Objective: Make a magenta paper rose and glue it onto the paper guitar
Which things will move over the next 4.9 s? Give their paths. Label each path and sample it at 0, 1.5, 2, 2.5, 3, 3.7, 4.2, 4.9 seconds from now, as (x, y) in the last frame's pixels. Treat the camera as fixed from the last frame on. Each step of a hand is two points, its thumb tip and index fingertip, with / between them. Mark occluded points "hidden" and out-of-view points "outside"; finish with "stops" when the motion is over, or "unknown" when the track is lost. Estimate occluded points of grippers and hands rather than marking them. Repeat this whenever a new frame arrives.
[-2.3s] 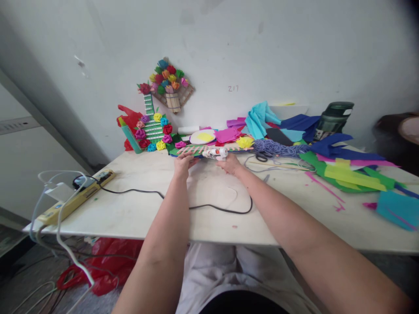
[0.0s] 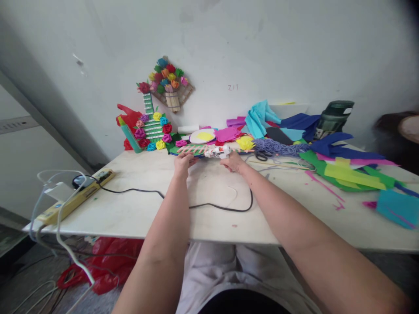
white hot glue gun: (223, 153) (223, 152) (221, 152) (224, 151) (231, 148) stops
right hand: (221, 163)/(223, 164) (221, 162)/(223, 163) (219, 164)/(221, 165) (221, 162)/(225, 164) (224, 158)/(228, 160) (221, 156)/(222, 157) stops

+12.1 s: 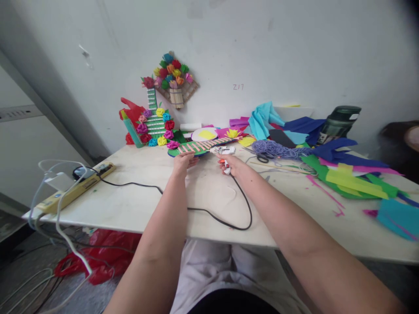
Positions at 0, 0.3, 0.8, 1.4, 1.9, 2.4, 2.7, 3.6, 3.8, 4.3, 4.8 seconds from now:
white hot glue gun: (225, 153) (225, 153) (221, 154) (228, 150) (227, 149) (228, 149) (228, 149) (236, 147) (238, 147) (233, 151) (230, 151)
left hand: (195, 155)/(195, 153) (194, 155)/(195, 153) (194, 155)/(195, 153) (195, 152)/(194, 152) (196, 153)/(196, 151) (195, 154)/(195, 150) (194, 154)/(191, 152) (204, 152)/(202, 150) stops
right hand: (216, 155)/(220, 160) (216, 156)/(219, 161) (212, 156)/(216, 161) (221, 150)/(223, 157) (219, 152)/(223, 158) (219, 152)/(223, 157) (219, 152)/(223, 157) (226, 151)/(229, 157) (228, 152)/(232, 157) (223, 155)/(227, 158) (221, 157)/(230, 160)

